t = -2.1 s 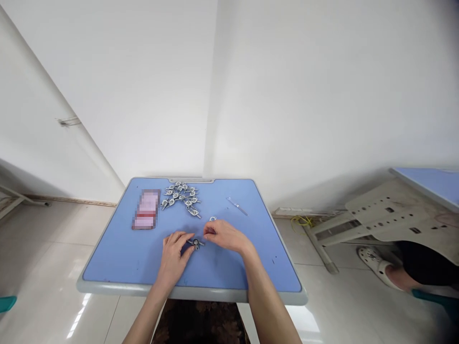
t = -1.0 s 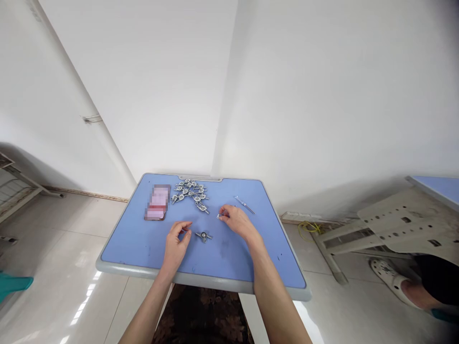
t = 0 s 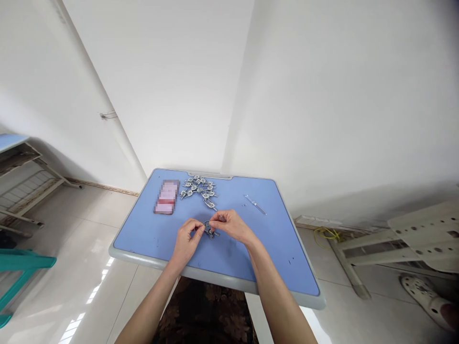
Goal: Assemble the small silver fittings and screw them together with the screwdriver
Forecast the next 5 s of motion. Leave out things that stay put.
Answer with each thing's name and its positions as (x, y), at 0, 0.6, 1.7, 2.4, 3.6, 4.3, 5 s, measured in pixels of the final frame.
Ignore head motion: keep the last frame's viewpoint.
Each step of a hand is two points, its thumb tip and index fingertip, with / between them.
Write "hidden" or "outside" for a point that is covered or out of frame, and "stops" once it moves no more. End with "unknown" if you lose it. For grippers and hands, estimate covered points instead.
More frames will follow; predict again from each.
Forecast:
small silver ring cap: (207, 224) (206, 226) (209, 231) (211, 232) stops
left hand: (204, 226)/(205, 231) (202, 226)/(205, 229) (202, 234)/(214, 225) (210, 235)/(213, 229) (209, 239)/(214, 233) stops
right hand: (209, 222)/(210, 226) (214, 223)/(213, 228) (218, 234)/(214, 236) (225, 234)/(223, 234) (223, 242)/(222, 244) (219, 238)/(215, 238) (223, 242)/(221, 245)

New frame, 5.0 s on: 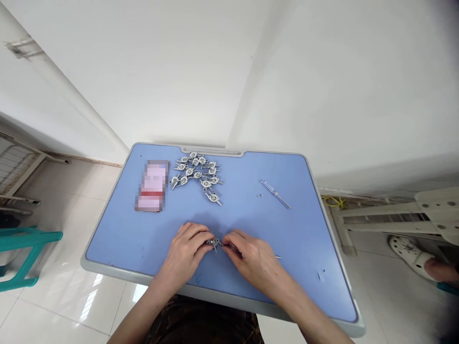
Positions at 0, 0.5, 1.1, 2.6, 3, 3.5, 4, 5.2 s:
thin silver screwdriver: (278, 257) (278, 257) (278, 257) (284, 193) (272, 198) (237, 221) stops
tiny silver screw: (260, 196) (260, 196) (260, 196) (263, 193) (251, 202) (218, 235) stops
right hand: (227, 244)/(225, 248) (228, 244)/(225, 248) (226, 244)/(225, 249) (302, 185)/(297, 189) (301, 192)/(296, 193) (249, 212)/(247, 208) (243, 211)/(244, 208) (247, 216)/(246, 212)

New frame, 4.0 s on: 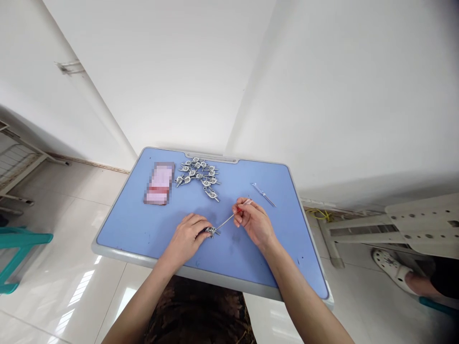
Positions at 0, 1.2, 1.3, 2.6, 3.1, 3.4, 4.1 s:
thin silver screwdriver: (232, 216) (233, 216) (233, 216) (232, 215) (231, 210) (231, 212) (209, 196)
tiny silver screw: (217, 228) (215, 230) (216, 230) (215, 227) (214, 219) (214, 221) hidden
right hand: (238, 205)/(238, 203) (241, 208)/(240, 205) (240, 209)/(240, 206) (238, 207)/(239, 204) (237, 200)/(236, 201) (241, 199)/(239, 201) (211, 186)/(210, 182)

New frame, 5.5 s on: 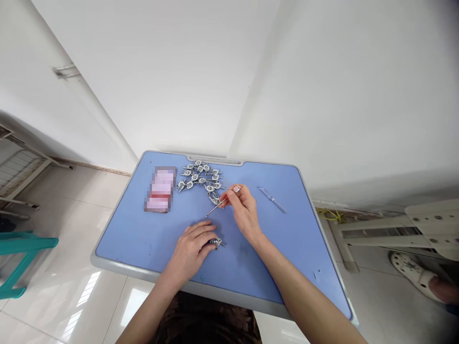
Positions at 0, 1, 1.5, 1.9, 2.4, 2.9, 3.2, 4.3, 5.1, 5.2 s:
thin silver screwdriver: (222, 203) (232, 212) (229, 218) (227, 219) (226, 220) (225, 222) (220, 224) (232, 234) (223, 229) (226, 235)
tiny silver screw: (207, 216) (220, 231) (220, 242) hidden hidden hidden hidden hidden hidden hidden
right hand: (228, 190)/(229, 193) (234, 196)/(235, 201) (226, 203)/(228, 208) (225, 206)/(226, 210) (223, 210)/(223, 214) (221, 215)/(222, 218) (219, 218)/(222, 219) (234, 233)/(231, 236) (224, 231)/(212, 225) (222, 237)/(206, 232)

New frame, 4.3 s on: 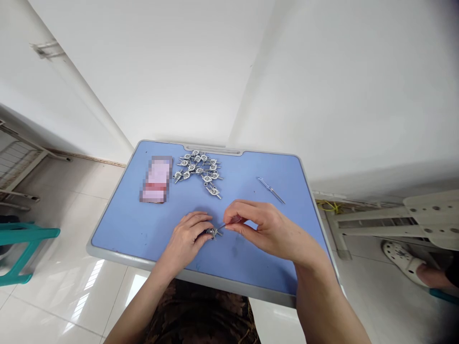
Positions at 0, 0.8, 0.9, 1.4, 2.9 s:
thin silver screwdriver: (228, 224) (219, 218) (222, 224) (224, 224) (227, 223)
right hand: (231, 223)/(227, 226) (220, 220)/(208, 215) (217, 226)/(201, 222) (226, 213)/(210, 207) (225, 222)/(219, 224)

